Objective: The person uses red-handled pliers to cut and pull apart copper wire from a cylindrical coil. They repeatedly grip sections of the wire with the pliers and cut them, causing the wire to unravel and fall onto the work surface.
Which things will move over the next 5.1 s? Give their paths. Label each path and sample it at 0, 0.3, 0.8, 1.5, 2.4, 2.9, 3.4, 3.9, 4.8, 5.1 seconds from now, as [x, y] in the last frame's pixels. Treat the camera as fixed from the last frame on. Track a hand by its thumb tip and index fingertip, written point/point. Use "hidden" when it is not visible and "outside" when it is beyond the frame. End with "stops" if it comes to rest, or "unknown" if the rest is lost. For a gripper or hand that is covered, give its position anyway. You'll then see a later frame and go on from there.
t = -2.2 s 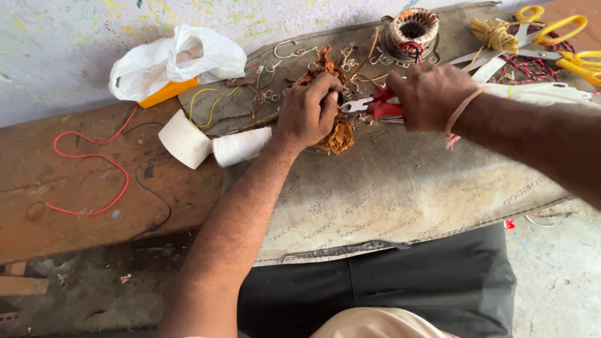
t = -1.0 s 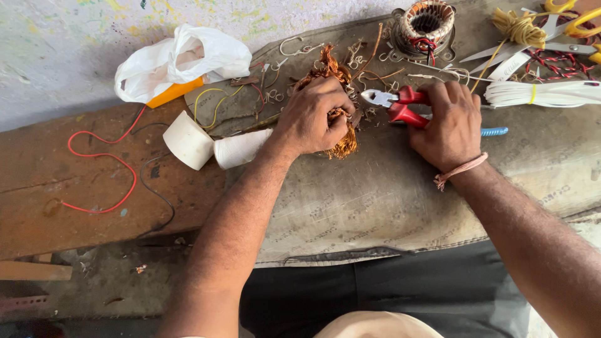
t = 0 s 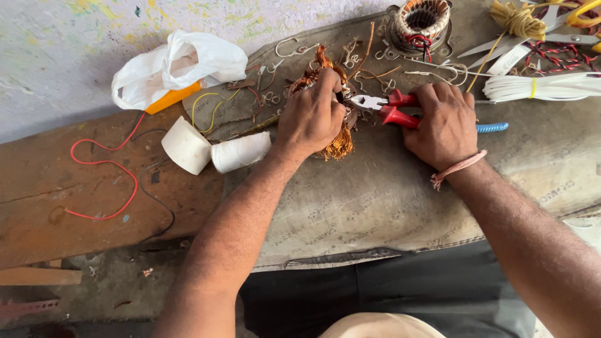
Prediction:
red-handled pliers: [391, 108] [393, 107] [392, 106] [389, 106] [383, 104] [382, 102] [376, 97] [377, 103] [385, 109] [417, 91]
left hand: [334, 99]/[334, 86] [333, 98]/[331, 90] [335, 105]/[336, 108] [333, 111]/[333, 98] [332, 122]/[332, 96] [334, 122]/[332, 96] [329, 113]/[330, 84] [330, 118]/[331, 95] [332, 111]/[332, 101] [336, 121]/[341, 98]
right hand: [408, 123]/[413, 96] [409, 122]/[415, 96] [406, 122]/[418, 94] [407, 124]/[407, 105] [429, 127]/[426, 106] [425, 123]/[424, 106] [421, 108]/[413, 87] [401, 110]/[412, 89] [407, 123]/[412, 95] [415, 102]/[435, 86]

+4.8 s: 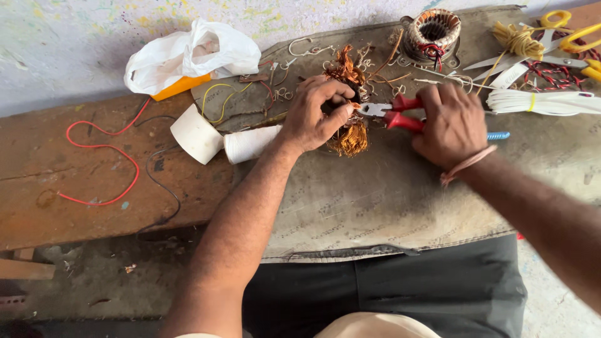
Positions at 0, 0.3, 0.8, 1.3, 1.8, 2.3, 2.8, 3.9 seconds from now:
red-handled pliers: [396, 112] [429, 96] [381, 90] [372, 91] stops
left hand: [349, 109]/[349, 99] [351, 120]/[358, 98] [357, 120]/[357, 105] [348, 100]/[344, 91] [339, 95]/[338, 91] [347, 107]/[346, 93] [348, 118]/[349, 97] [356, 130]/[365, 110]
right hand: [416, 127]/[423, 100] [427, 107]/[448, 92] [378, 98]/[395, 84] [371, 104]/[391, 92] stops

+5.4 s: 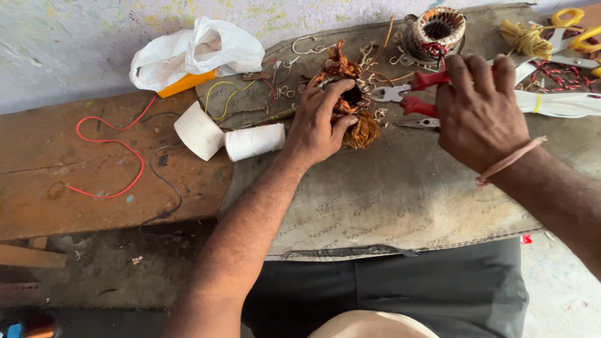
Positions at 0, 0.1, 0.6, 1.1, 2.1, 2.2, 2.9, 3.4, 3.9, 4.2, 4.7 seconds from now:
red-handled pliers: [411, 95] [405, 98] [393, 104] [388, 100] [394, 102] [392, 103] [403, 85] [396, 95] [401, 100] [405, 99] [389, 92]
left hand: [355, 118]/[352, 83] [355, 120]/[350, 83] [355, 119]/[354, 87] [355, 117]/[351, 87] [354, 116]/[349, 85] [353, 115]/[347, 84] [355, 117]/[363, 94] [353, 118]/[353, 103] [354, 119]/[354, 96] [353, 121]/[353, 91] [354, 121]/[354, 90]
right hand: [447, 111]/[456, 97] [434, 108]/[451, 93] [419, 118]/[433, 93] [405, 109]/[420, 81] [411, 109]/[414, 86] [411, 112]/[416, 85] [383, 107]/[397, 90] [380, 116]/[398, 100] [392, 125]/[400, 103] [432, 114]/[428, 93] [416, 106]/[402, 80]

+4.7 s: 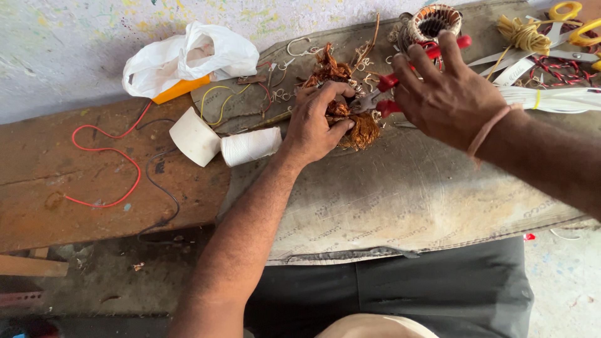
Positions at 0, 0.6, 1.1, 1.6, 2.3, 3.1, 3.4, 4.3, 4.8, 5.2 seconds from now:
red-handled pliers: [386, 96] [380, 88] [387, 97] [377, 102] [430, 78] [368, 83] stops
left hand: [352, 126]/[351, 95] [351, 124]/[349, 95] [351, 124]/[348, 94] [349, 123]/[342, 83] [353, 121]/[351, 92] [355, 124]/[350, 105] [360, 110]/[350, 94] [356, 106]/[315, 79] [345, 99]/[311, 71] [343, 104]/[321, 78]
right hand: [413, 109]/[399, 83] [404, 84]/[383, 64] [406, 89]/[418, 70] [394, 120]/[398, 92] [422, 93]/[428, 91] [367, 99]/[371, 85] [366, 98]/[373, 88] [365, 98]/[373, 89] [366, 99]/[373, 88] [365, 98]/[375, 92]

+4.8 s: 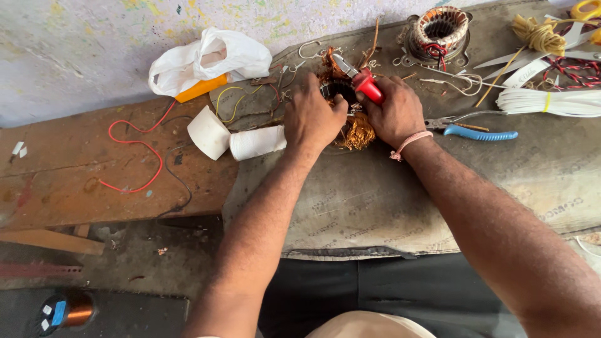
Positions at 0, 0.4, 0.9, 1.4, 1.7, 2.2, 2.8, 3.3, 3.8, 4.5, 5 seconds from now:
red-handled pliers: [363, 82] [363, 83] [364, 83] [394, 66] stops
left hand: [340, 97]/[308, 70] [339, 101]/[319, 77] [329, 96]/[324, 93] [332, 145]/[352, 116] [328, 139]/[374, 117] [357, 132]/[368, 121] [365, 104]/[369, 80] [368, 108]/[368, 86] [371, 92]/[367, 86] [379, 100]/[356, 85] [368, 87]/[356, 81]
right hand: [360, 97]/[369, 86] [360, 96]/[371, 90] [359, 97]/[370, 89] [379, 77]/[386, 91] [380, 80]/[387, 93] stops

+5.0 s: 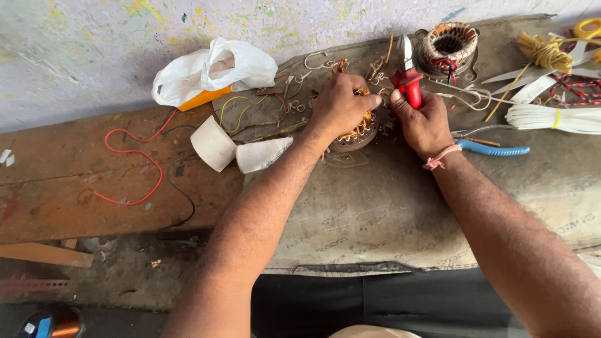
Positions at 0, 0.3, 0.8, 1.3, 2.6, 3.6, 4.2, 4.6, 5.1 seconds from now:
red-handled pliers: [408, 81] [414, 78] [412, 76] [398, 80] [384, 94] [383, 100] stops
left hand: [379, 99]/[365, 92] [388, 119]/[372, 74] [368, 128]/[353, 119] [354, 131]/[348, 133] [318, 90]/[316, 70] [358, 141]/[340, 116] [349, 121]/[339, 109] [472, 326]/[501, 297] outside
right hand: [393, 95]/[394, 106] [396, 91]/[396, 105] [394, 96]/[396, 97] [388, 109]/[403, 99] [383, 109]/[394, 86] [361, 95]/[381, 90] [393, 105]/[403, 100] [396, 106]/[405, 99] [382, 110]/[403, 105]

